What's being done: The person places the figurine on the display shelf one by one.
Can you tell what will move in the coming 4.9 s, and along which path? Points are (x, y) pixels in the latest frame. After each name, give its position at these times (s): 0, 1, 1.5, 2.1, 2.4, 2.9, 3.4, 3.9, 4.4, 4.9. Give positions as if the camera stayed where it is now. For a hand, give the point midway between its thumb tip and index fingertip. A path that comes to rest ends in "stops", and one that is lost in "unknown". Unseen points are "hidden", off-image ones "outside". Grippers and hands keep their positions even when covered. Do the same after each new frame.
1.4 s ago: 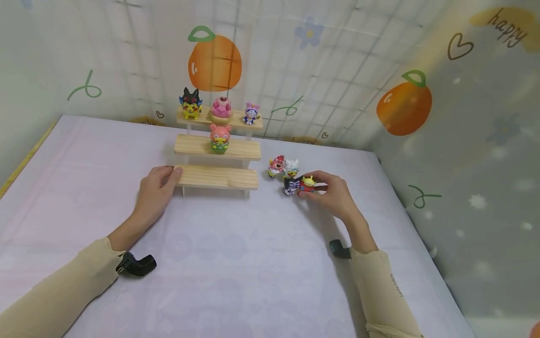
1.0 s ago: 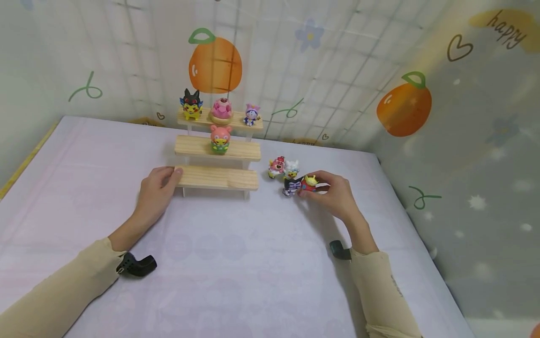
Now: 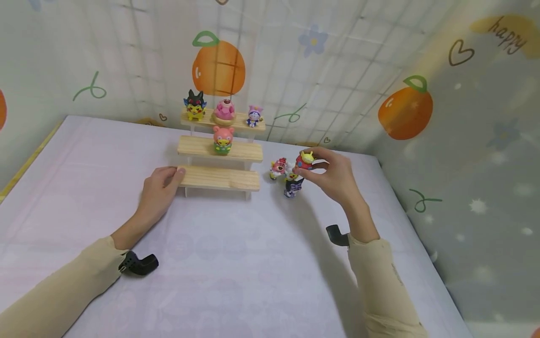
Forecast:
green alien figurine in red costume: (305, 161) (264, 144) (256, 143) stops
right hand: (314, 164) (276, 148) (269, 146) (268, 145) (279, 146) (320, 148) (316, 159) (311, 166) (308, 168) (315, 161)

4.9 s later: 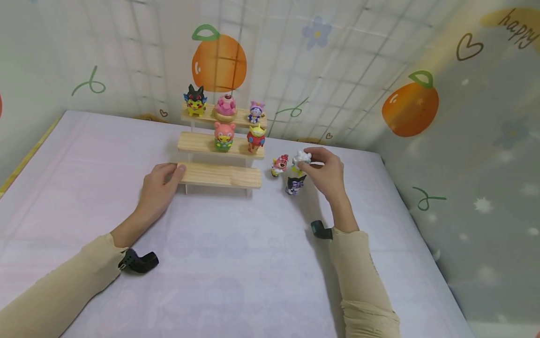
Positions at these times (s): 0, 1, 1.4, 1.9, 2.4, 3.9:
yellow figurine with white hood: (300, 162) (283, 157) (253, 170) (219, 165) (193, 164) (187, 164)
right hand: (317, 158) (300, 155) (271, 165) (238, 162) (214, 160) (286, 159)

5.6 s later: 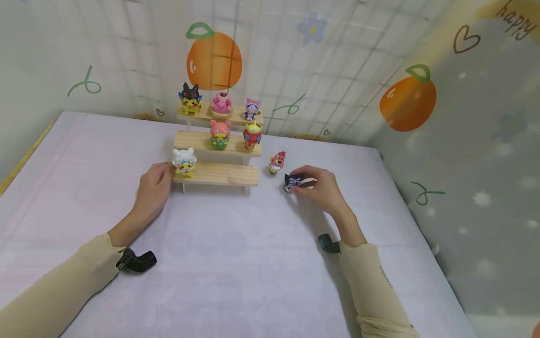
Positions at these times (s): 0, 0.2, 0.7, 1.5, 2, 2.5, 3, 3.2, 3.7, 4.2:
black and purple Kuromi figurine: (293, 182) (292, 181) (293, 176) (263, 168) (232, 167) (218, 166) stops
right hand: (307, 182) (307, 180) (308, 175) (278, 168) (250, 167) (236, 167) (238, 166) (238, 167) (269, 162) (304, 148)

